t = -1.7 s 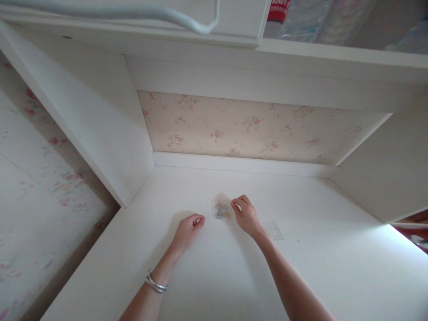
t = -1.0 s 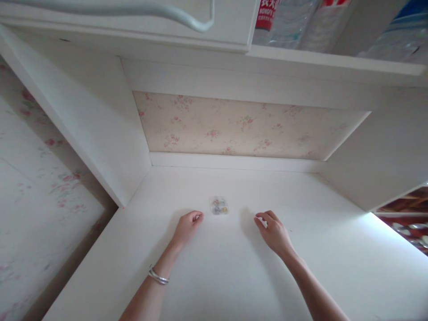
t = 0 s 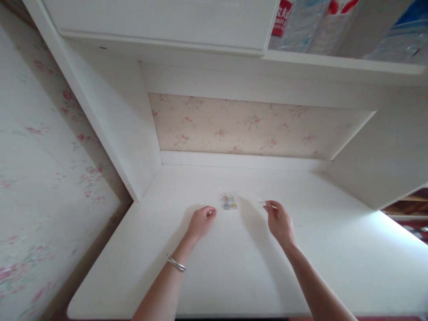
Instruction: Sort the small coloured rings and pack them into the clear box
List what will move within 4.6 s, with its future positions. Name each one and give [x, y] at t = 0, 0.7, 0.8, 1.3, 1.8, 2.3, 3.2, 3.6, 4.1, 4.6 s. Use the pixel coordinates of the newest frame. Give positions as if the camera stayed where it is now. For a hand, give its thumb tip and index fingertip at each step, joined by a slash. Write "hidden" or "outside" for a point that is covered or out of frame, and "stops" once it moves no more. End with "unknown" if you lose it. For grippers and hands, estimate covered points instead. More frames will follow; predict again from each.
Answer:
clear plastic box of coloured rings: [229, 202] [229, 202] [230, 203] [232, 205] [234, 208] stops
clear plastic lid with white print: [257, 202] [240, 194] [241, 195] [243, 197] [241, 200] [239, 198] [237, 202] [238, 202] [238, 205] [237, 205]
left hand: [215, 211]/[217, 212] [230, 213]/[223, 197] [232, 209]/[226, 195] [230, 208]/[231, 208] [234, 210]/[232, 206] [236, 208]/[230, 199] [228, 202]/[225, 197] [230, 204]/[225, 194] [235, 217]/[228, 199] [234, 216]/[229, 201]
right hand: [268, 204]/[265, 203] [250, 197]/[250, 193] [250, 198]/[250, 194] [254, 197]/[253, 195] [251, 199]/[249, 192] [247, 201]/[248, 200] [242, 204]/[240, 205] [246, 199]/[243, 202] [245, 201]/[242, 203] [245, 204]/[241, 208]

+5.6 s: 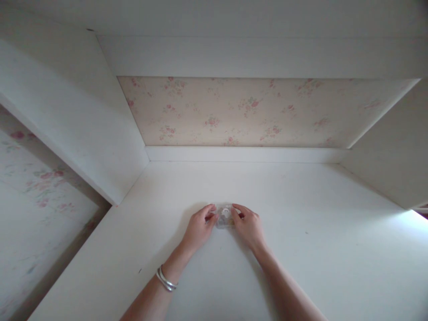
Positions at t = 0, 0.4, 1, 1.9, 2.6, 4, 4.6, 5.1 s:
clear plastic box of coloured rings: [224, 218] [224, 220] [224, 220] [224, 221] [225, 226] stops
clear plastic lid with white print: [225, 215] [224, 216] [224, 217] [224, 217] [225, 222] stops
left hand: [218, 216]/[218, 206] [219, 216]/[217, 206] [219, 216]/[217, 206] [218, 216]/[219, 207] [217, 215]/[220, 212] [216, 214]/[221, 213] [216, 215]/[219, 211] [224, 241]/[219, 211]
right hand: [234, 209]/[231, 206] [233, 210]/[230, 206] [232, 209]/[230, 205] [233, 209]/[230, 207] [233, 210]/[228, 210] [232, 211]/[228, 211] [232, 211]/[228, 207] [231, 233]/[226, 212]

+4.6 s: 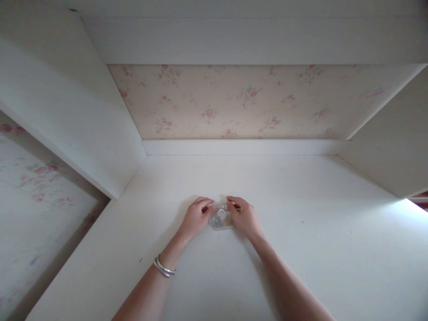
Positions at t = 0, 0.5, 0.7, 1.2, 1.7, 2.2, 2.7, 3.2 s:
clear plastic box of coloured rings: [221, 218] [220, 218] [220, 217] [219, 217] [222, 218] [221, 211] [218, 204] [218, 215]
clear plastic lid with white print: [221, 215] [221, 214] [221, 214] [221, 214] [222, 214] [221, 208] [218, 202] [219, 212]
left hand: [214, 206]/[217, 203] [222, 231]/[217, 203] [221, 231]/[218, 204] [221, 232]/[218, 203] [219, 235]/[215, 199] [221, 226]/[214, 194] [218, 214]/[209, 191] [215, 207]/[214, 196]
right hand: [230, 202]/[226, 199] [228, 224]/[224, 203] [229, 226]/[224, 204] [229, 226]/[224, 204] [232, 201]/[227, 201] [231, 200]/[224, 197] [225, 213]/[225, 190] [230, 199]/[225, 201]

